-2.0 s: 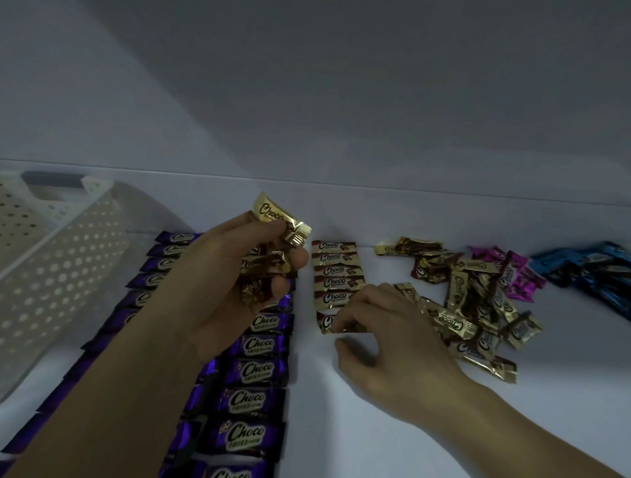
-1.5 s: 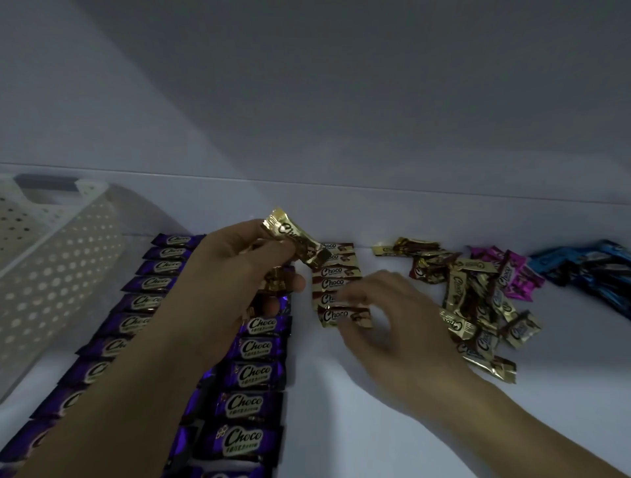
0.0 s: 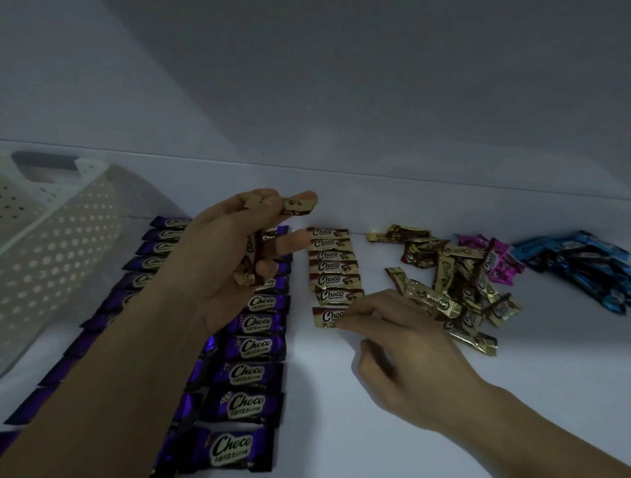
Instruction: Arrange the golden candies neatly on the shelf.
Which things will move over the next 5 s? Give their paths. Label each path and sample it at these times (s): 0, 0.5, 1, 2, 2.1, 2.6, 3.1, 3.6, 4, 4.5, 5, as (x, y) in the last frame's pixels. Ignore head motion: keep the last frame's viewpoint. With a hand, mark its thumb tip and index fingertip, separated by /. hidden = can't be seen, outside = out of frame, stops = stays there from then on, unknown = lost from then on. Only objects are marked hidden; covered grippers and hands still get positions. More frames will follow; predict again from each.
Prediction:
golden Choco candy: (284, 204) (307, 229) (360, 277) (337, 336) stops
golden Choco candy: (249, 260) (261, 254) (272, 248) (316, 227) (320, 227) (352, 258) (351, 367) (340, 363) stops
pile of golden candies: (450, 282) (450, 282) (450, 282) (450, 282) (450, 282) (450, 282) (450, 282) (450, 282) (450, 282) (450, 282) (501, 280)
left hand: (277, 201)/(283, 199) (302, 211)/(313, 212) (284, 249)/(308, 203) (297, 215)/(298, 213) (297, 215)/(299, 215) (330, 260)/(330, 246) (311, 260)/(316, 236) (314, 258)/(315, 226) (308, 256)/(314, 229) (424, 287)/(418, 236) (476, 298)/(462, 238)
right hand: (366, 343)/(338, 323) (365, 286)/(356, 266) (374, 287)/(372, 289) (365, 378)/(340, 349) (366, 377)/(341, 346) (361, 269)/(366, 243) (383, 389)/(361, 378) (378, 412)/(345, 380) (378, 414)/(344, 374) (495, 263)/(473, 247) (557, 246)/(540, 235)

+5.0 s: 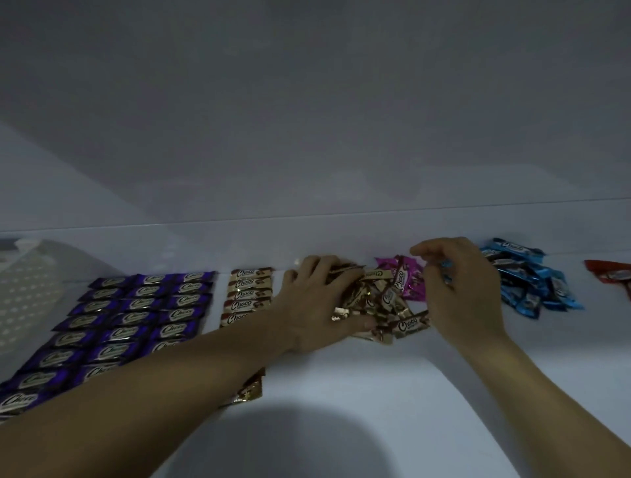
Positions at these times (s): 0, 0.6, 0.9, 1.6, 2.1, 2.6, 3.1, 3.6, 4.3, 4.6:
pile of golden candies: (375, 301) (391, 296) (398, 297) (377, 294) (355, 291) stops
bunch of golden candies: hidden hidden hidden (281, 264) (168, 239) (174, 249) (193, 284) (196, 283) (186, 273) (186, 272)
golden Choco candy: hidden hidden hidden (306, 277) (293, 283) (280, 272) hidden hidden (282, 269) (282, 269)
golden Choco candy: hidden hidden hidden hidden hidden hidden (217, 254) (284, 267) (288, 293) (287, 292)
left hand: (373, 320)/(364, 262) (373, 300)/(356, 278) (367, 285)/(351, 280) (290, 243)/(294, 271) (171, 219)/(192, 235) (173, 232)/(196, 250) (216, 266)/(213, 287) (203, 256)/(216, 281) (189, 249)/(210, 267) (187, 247)/(209, 263)
right hand: (431, 261)/(411, 253) (435, 259)/(417, 252) (436, 258)/(419, 252) (322, 275)/(319, 260) (299, 279)/(295, 278) (294, 290)/(283, 275) (254, 248)/(245, 239) (298, 266)/(294, 261) (289, 298)/(275, 281) (307, 296)/(289, 290)

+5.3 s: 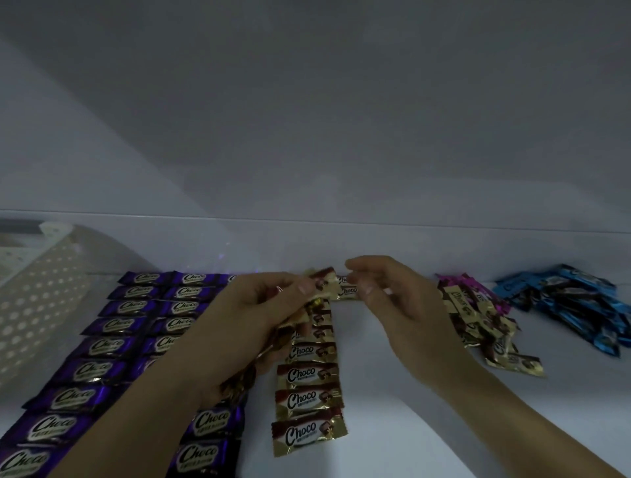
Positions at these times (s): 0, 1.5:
bunch of golden candies: (291, 317) (259, 283)
golden Choco candy: (317, 286) (352, 313)
left hand: (312, 284)/(325, 307) (273, 251)/(277, 275)
right hand: (364, 286)/(350, 266) (372, 300)/(366, 292)

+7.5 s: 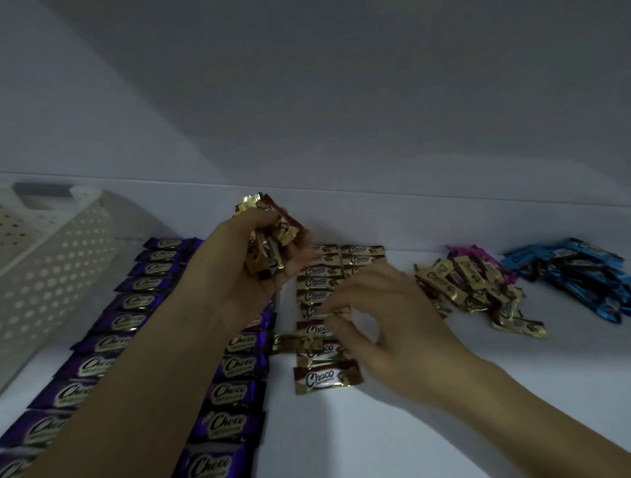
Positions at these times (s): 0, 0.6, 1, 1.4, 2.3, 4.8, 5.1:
bunch of golden candies: (266, 237) (238, 225) (263, 234) (288, 237) (283, 243) (316, 251) (327, 257)
golden Choco candy: (299, 344) (308, 323) (384, 306) (376, 309) (365, 297) (374, 299) (374, 299)
golden Choco candy: hidden hidden hidden (310, 225) (328, 232) (374, 315) (374, 313)
golden Choco candy: hidden hidden hidden hidden hidden (321, 261) (338, 269)
left hand: (277, 214)/(286, 217) (251, 200)/(263, 194) (283, 216)/(295, 212) (311, 229)/(316, 228) (312, 243)/(317, 235) (314, 242)/(331, 259) (324, 264)/(336, 265)
right hand: (313, 328)/(307, 325) (321, 320)/(310, 306) (398, 305)/(379, 273) (372, 297)/(376, 298) (375, 304)/(363, 294) (400, 354)/(368, 322) (394, 308)/(378, 281)

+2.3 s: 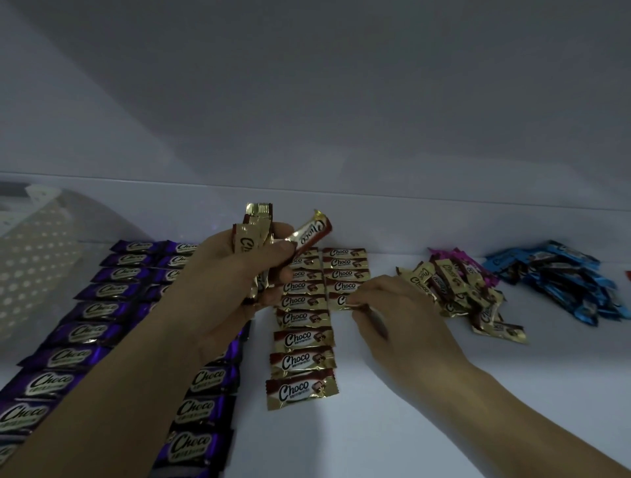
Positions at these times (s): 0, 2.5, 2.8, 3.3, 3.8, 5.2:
bunch of golden candies: (258, 246) (294, 255) (305, 260) (300, 258) (295, 256) (293, 259)
golden Choco candy: (307, 235) (354, 320) stops
golden Choco candy: hidden (300, 265) (317, 273) (341, 288) (385, 344) (357, 339)
golden Choco candy: hidden hidden hidden hidden (302, 263) (324, 256)
left hand: (289, 246)/(295, 237) (292, 245)/(310, 263) (303, 268)/(314, 270) unknown
right hand: (357, 308)/(345, 298) (381, 361)/(349, 327) (374, 315)/(357, 286) (369, 306)/(370, 290) (424, 340)/(410, 341) (379, 369)/(364, 336)

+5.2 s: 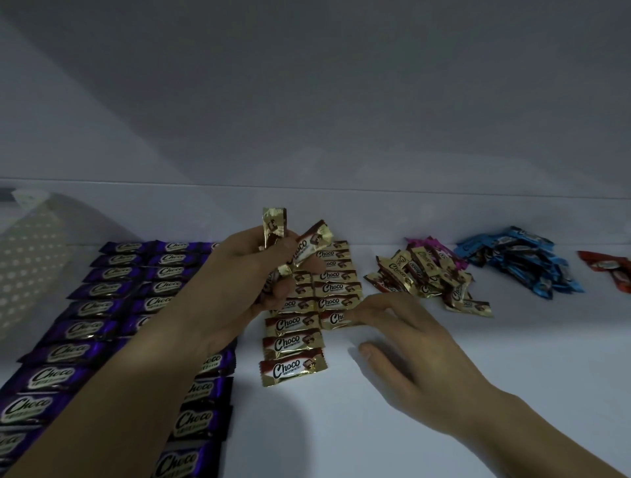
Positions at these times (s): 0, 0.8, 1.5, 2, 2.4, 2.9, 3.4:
bunch of golden candies: (280, 248) (297, 246) (294, 241) (287, 263) (288, 255) (305, 257) (314, 276)
golden Choco candy: (309, 244) (362, 346) (347, 340) (351, 336) stops
golden Choco candy: hidden hidden hidden (340, 269) (362, 318) (356, 360) (354, 356)
left hand: (293, 242)/(306, 251) (297, 243)/(297, 262) (291, 251)/(300, 256) (328, 275)/(328, 258) (332, 254)/(325, 264) (316, 269)/(322, 234) (327, 274)/(323, 265)
right hand: (362, 344)/(347, 316) (374, 341)/(369, 338) (362, 362)/(347, 350) (378, 311)/(374, 282) (376, 318)/(370, 306) (386, 378)/(364, 364) (392, 366)/(370, 350)

